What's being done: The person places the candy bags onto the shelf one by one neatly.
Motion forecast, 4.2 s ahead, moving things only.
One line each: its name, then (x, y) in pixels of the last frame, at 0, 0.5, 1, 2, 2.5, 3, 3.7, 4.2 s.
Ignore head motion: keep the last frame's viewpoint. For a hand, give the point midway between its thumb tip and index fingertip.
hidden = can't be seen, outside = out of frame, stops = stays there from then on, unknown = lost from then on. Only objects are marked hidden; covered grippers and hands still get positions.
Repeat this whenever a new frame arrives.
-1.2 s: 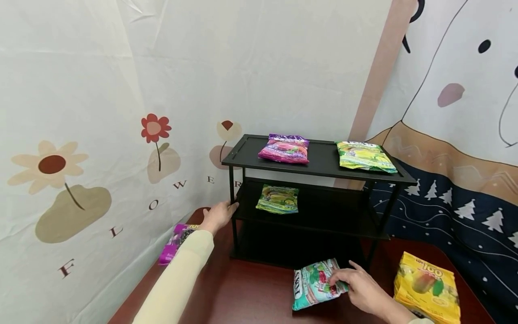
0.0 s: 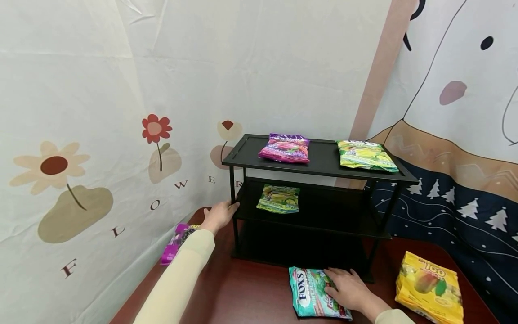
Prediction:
teal Fox's candy bag: (318, 293) (315, 294) (314, 295) (311, 294) (309, 282) (307, 270) (317, 246) (326, 234)
right hand: (317, 283) (320, 290) (319, 294) (316, 295) (315, 283) (316, 272) (328, 253) (337, 241)

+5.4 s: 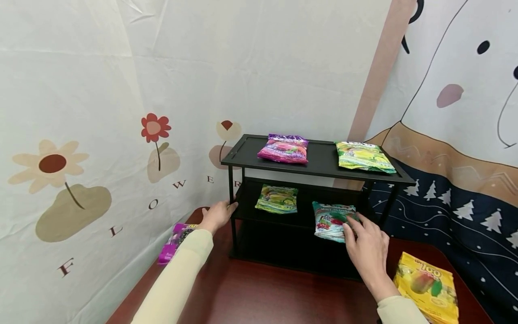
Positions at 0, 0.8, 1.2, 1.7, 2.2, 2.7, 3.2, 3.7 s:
teal Fox's candy bag: (335, 222) (337, 220) (337, 217) (337, 214) (337, 211) stops
right hand: (340, 223) (330, 241) (329, 236) (324, 236) (322, 233) (322, 234) (324, 235) (339, 233)

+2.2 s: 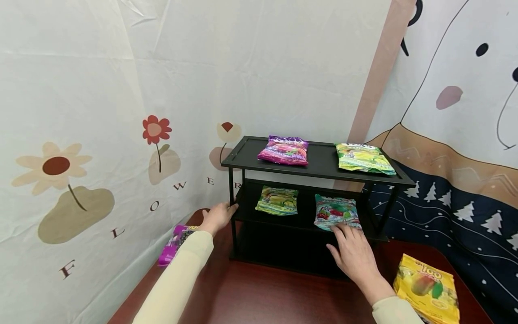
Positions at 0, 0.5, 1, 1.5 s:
right hand: (322, 235) (322, 236) (324, 237) (339, 235)

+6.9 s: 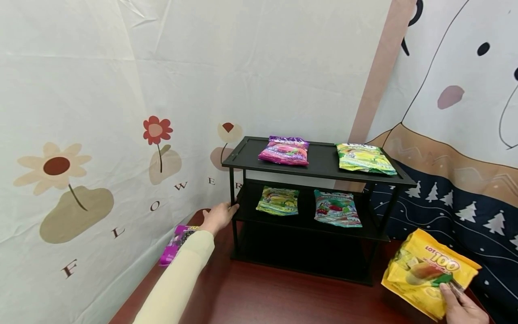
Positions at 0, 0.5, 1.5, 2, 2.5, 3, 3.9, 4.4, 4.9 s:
yellow mango candy bag: (427, 274) (425, 271) (375, 277) (357, 281) (345, 279) (332, 267) (335, 266) (334, 263) (329, 259)
right hand: (445, 284) (442, 281) (387, 279) (365, 279) (352, 275) (346, 265) (324, 300) (330, 287) (325, 281)

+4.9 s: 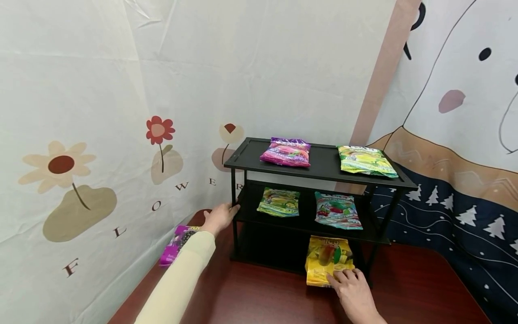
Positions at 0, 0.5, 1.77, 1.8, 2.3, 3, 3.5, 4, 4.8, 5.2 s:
yellow mango candy bag: (329, 261) (331, 258) (331, 253) stops
right hand: (325, 283) (321, 284) (314, 289) (314, 288) (312, 282) (313, 283) (322, 282) (338, 265) (360, 240) (369, 235)

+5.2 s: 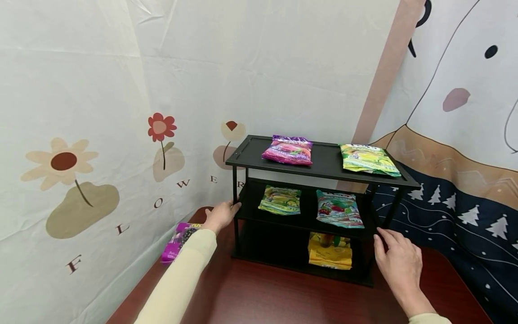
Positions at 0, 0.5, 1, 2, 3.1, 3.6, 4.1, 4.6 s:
purple blackcurrant candy bag: (179, 243) (179, 243) (179, 243) (179, 243) (179, 243) (207, 240) (205, 245) (204, 248)
right hand: (371, 234) (384, 229) (381, 227) (379, 235) stops

